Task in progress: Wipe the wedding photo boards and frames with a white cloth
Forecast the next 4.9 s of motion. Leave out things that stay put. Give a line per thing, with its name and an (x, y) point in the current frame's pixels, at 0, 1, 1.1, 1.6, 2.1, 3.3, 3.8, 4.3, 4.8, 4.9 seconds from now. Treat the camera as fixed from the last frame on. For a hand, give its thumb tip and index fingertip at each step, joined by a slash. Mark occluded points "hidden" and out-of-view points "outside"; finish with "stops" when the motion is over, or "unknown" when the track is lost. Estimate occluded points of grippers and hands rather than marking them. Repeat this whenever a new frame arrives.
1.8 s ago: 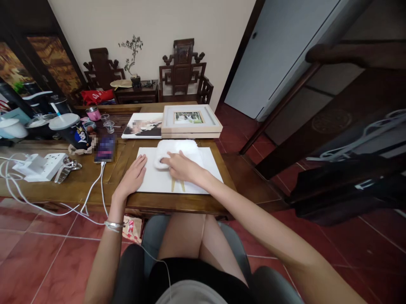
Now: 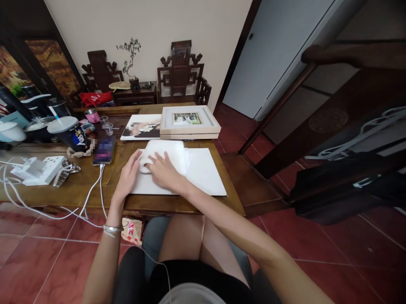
white cloth: (165, 156) (149, 147) (154, 147) (212, 158) (203, 153) (200, 146) (218, 192) (201, 147) (216, 183) (220, 193)
left hand: (138, 161)/(140, 151) (148, 170)/(152, 163) (148, 169)/(151, 163) (147, 168)/(150, 161) stops
right hand: (156, 172)/(146, 168) (135, 157)/(135, 150) (139, 159)/(139, 153) (215, 172)/(198, 170) (210, 164)/(193, 163) (201, 159)/(189, 158) (240, 224)/(215, 225) (201, 158)/(192, 160) (228, 206)/(211, 209) (238, 221)/(219, 227)

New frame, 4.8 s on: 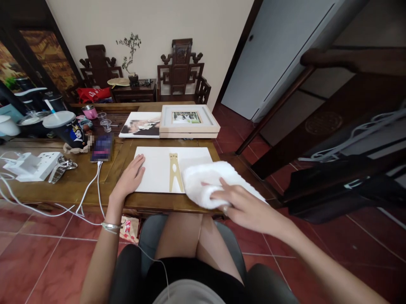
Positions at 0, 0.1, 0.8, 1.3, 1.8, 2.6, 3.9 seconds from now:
white cloth: (214, 182) (218, 192) (202, 152) (212, 184) (189, 161) (184, 154) (175, 181)
right hand: (225, 204)/(208, 207) (235, 219)/(217, 225) (200, 165)/(192, 166) (229, 204)/(213, 205) (184, 177)/(170, 172) (176, 169)/(165, 164) (177, 207)/(161, 203)

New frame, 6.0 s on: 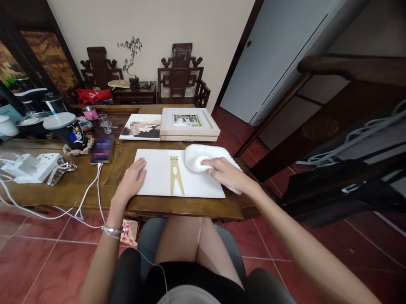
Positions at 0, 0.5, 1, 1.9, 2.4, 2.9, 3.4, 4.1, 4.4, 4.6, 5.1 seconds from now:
white cloth: (210, 160) (205, 155) (208, 173) (202, 152) (214, 187) (193, 152) (197, 189) (193, 189) (196, 178) (207, 154) (177, 147)
right hand: (211, 171)/(199, 171) (205, 160)/(195, 160) (214, 189)/(200, 191) (199, 161)/(191, 164) (232, 218)/(210, 213) (186, 161)/(176, 161) (205, 213)/(183, 212) (193, 212)/(174, 208) (203, 197)/(189, 199) (199, 162)/(190, 161) (168, 154)/(160, 155)

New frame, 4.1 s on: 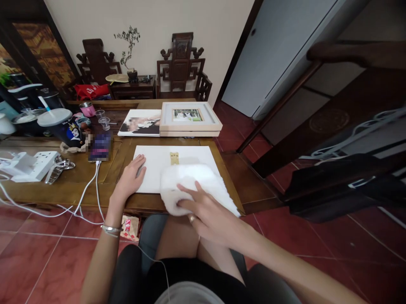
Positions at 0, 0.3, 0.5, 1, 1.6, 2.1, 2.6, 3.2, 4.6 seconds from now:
white cloth: (193, 187) (197, 175) (208, 150) (177, 143) (171, 142) (172, 143) (171, 159) (169, 152) (219, 194)
right hand: (193, 210)/(174, 206) (204, 195)/(189, 197) (200, 159)/(191, 158) (168, 151)/(160, 152) (165, 149)/(160, 150) (160, 147)/(157, 150) (162, 176)/(152, 171) (162, 165)/(152, 162) (232, 218)/(209, 218)

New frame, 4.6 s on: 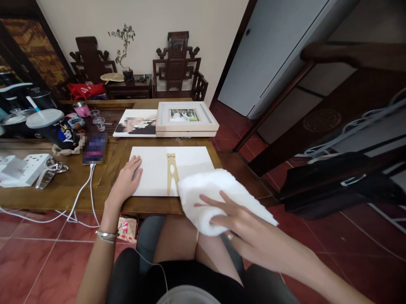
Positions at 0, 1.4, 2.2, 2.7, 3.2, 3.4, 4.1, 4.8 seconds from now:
white cloth: (217, 197) (206, 166) (217, 193) (189, 153) (192, 182) (182, 154) (183, 189) (170, 197)
right hand: (230, 221)/(207, 222) (214, 180)/(201, 182) (235, 223)/(212, 225) (183, 165)/(170, 162) (192, 206)/(173, 203) (176, 169)/(163, 164) (180, 218)/(164, 213) (155, 227)/(146, 219)

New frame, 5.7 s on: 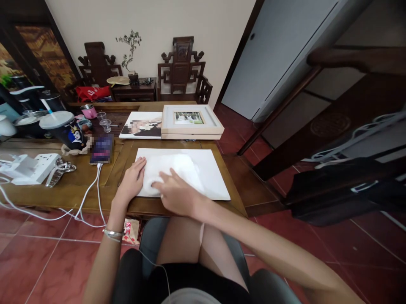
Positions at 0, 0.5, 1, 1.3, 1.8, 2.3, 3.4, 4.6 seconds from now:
white cloth: (171, 173) (173, 157) (173, 150) (173, 147) (168, 145) (223, 152) (205, 149) (206, 154)
right hand: (163, 192)/(153, 188) (161, 171)/(153, 167) unknown

